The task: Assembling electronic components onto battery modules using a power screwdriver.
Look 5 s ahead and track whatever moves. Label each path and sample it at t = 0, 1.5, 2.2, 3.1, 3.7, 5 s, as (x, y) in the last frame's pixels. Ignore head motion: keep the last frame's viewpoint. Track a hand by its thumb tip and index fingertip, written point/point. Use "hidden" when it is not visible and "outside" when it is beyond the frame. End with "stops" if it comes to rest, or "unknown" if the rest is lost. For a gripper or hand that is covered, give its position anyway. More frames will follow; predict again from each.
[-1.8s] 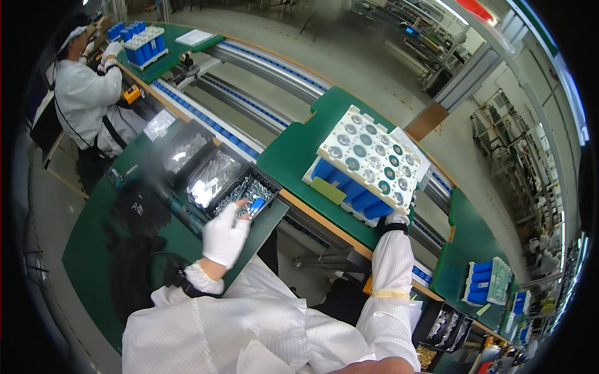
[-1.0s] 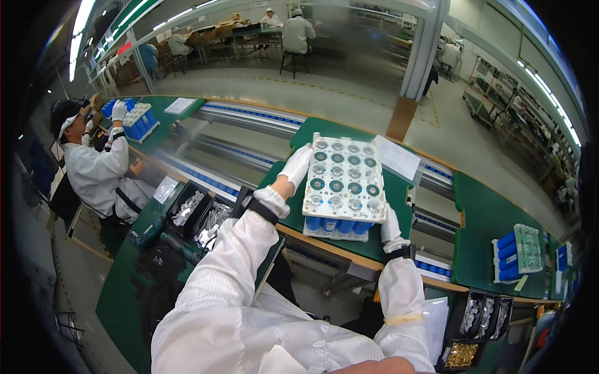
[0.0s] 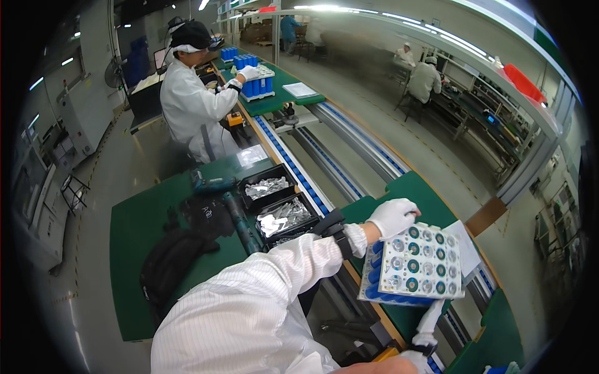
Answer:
battery module with blue cells and white holders: (414, 265) (411, 263) (430, 224) (420, 261) (421, 260) (409, 262)
silver metal connector strip: hidden hidden hidden hidden (279, 222) (409, 199)
left hand: (412, 215)/(415, 215) (364, 257)/(365, 252) (407, 197)/(401, 200) (388, 240)/(387, 247) (269, 225)/(269, 220) (409, 202)/(408, 203)
right hand: (444, 296)/(443, 289) (463, 299)/(443, 292) (468, 244)/(461, 250) (462, 269)/(455, 276) (463, 267)/(456, 276) (414, 203)/(413, 201)

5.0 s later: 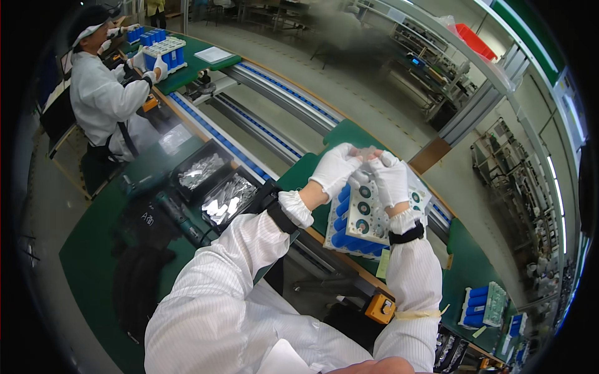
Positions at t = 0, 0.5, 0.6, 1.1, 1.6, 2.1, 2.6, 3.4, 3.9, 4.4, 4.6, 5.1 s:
silver metal connector strip: (362, 154) (363, 174) (363, 175) (360, 175) hidden hidden hidden hidden hidden hidden hidden hidden
silver metal connector strip: hidden hidden hidden hidden (351, 179) (360, 189) hidden hidden hidden hidden hidden hidden
silver metal connector strip: hidden hidden hidden hidden hidden hidden (356, 178) (356, 203) (359, 207) stops
silver metal connector strip: hidden hidden hidden hidden hidden hidden hidden hidden hidden (366, 196) (362, 205) (358, 224)
left hand: (364, 157)/(363, 159) (339, 164)/(341, 164) (342, 169)/(343, 169) (347, 173)/(346, 176) (351, 183)/(348, 183) (342, 171)/(345, 172) (357, 182)/(351, 184) (344, 200)/(339, 200) (335, 193)/(338, 196) (344, 192)/(346, 191) (339, 201)/(338, 204) (343, 219)/(333, 218)
right hand: (369, 158)/(366, 155) (370, 177)/(366, 172) (370, 178)/(365, 173) (366, 180)/(361, 173) (358, 181)/(357, 175) (360, 191)/(361, 187) (361, 180)/(361, 175) (362, 202)/(356, 199) (361, 193)/(358, 190) (359, 198)/(358, 193) (358, 202)/(354, 198) (355, 209)/(355, 206)

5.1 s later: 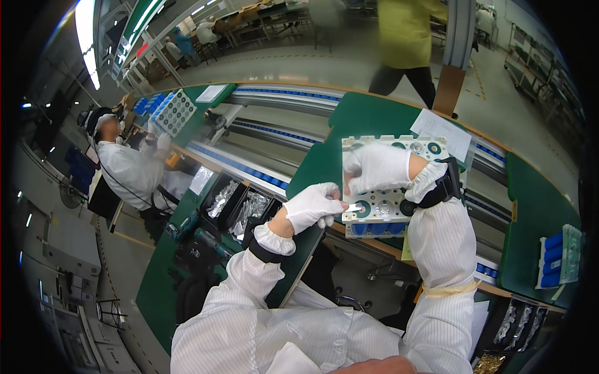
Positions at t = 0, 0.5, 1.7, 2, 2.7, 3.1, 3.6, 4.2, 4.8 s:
teal straight power screwdriver: (214, 245) (214, 245) (214, 245) (214, 245) (214, 245) (214, 245) (227, 254) (232, 99) (421, 64)
left hand: (349, 204)/(341, 206) (321, 195)/(321, 200) (281, 231)/(290, 223) (279, 222)/(282, 220) (266, 219)/(277, 217) (230, 233)/(233, 244) (226, 250)/(230, 259) (273, 140)/(276, 126) (333, 109)/(339, 117)
right hand: (350, 191)/(354, 186) (350, 142)/(359, 143) (367, 130)/(378, 132) (368, 131)/(378, 134) (368, 131)/(379, 134) (369, 131)/(380, 132) (373, 130)/(385, 132) (298, 120)/(281, 151) (436, 59)/(412, 56)

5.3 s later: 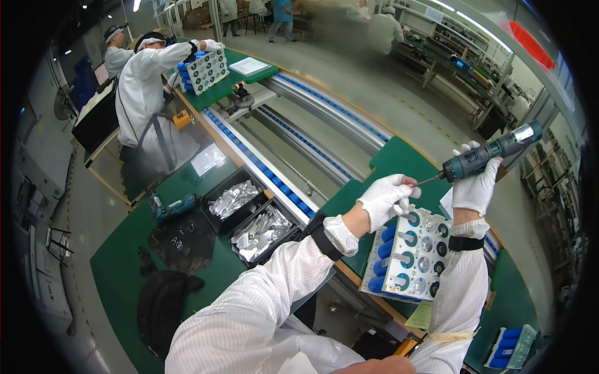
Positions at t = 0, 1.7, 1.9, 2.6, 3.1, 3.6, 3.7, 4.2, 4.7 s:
teal straight power screwdriver: (490, 152) (440, 137) (455, 133) (439, 159) (441, 157) (443, 155) (453, 149) (475, 140) (502, 153)
handful of small silver screws: (412, 186) hidden hidden hidden hidden (357, 188) (357, 181) (386, 184) (407, 185)
left hand: (410, 186)/(413, 183) (396, 195)/(399, 194) (389, 191)/(394, 189) (346, 216)/(339, 219) (327, 222)/(323, 229) (356, 169)/(353, 181) (358, 164)/(357, 175) (381, 179)/(386, 180) (403, 181)/(404, 181)
right hand: (499, 159)/(484, 143) (429, 170)/(427, 147) (441, 168)/(434, 144) (457, 149)/(455, 140) (480, 142)/(470, 137) (475, 146)/(465, 136) (482, 146)/(470, 133) (482, 149)/(473, 137) (504, 157)/(499, 144)

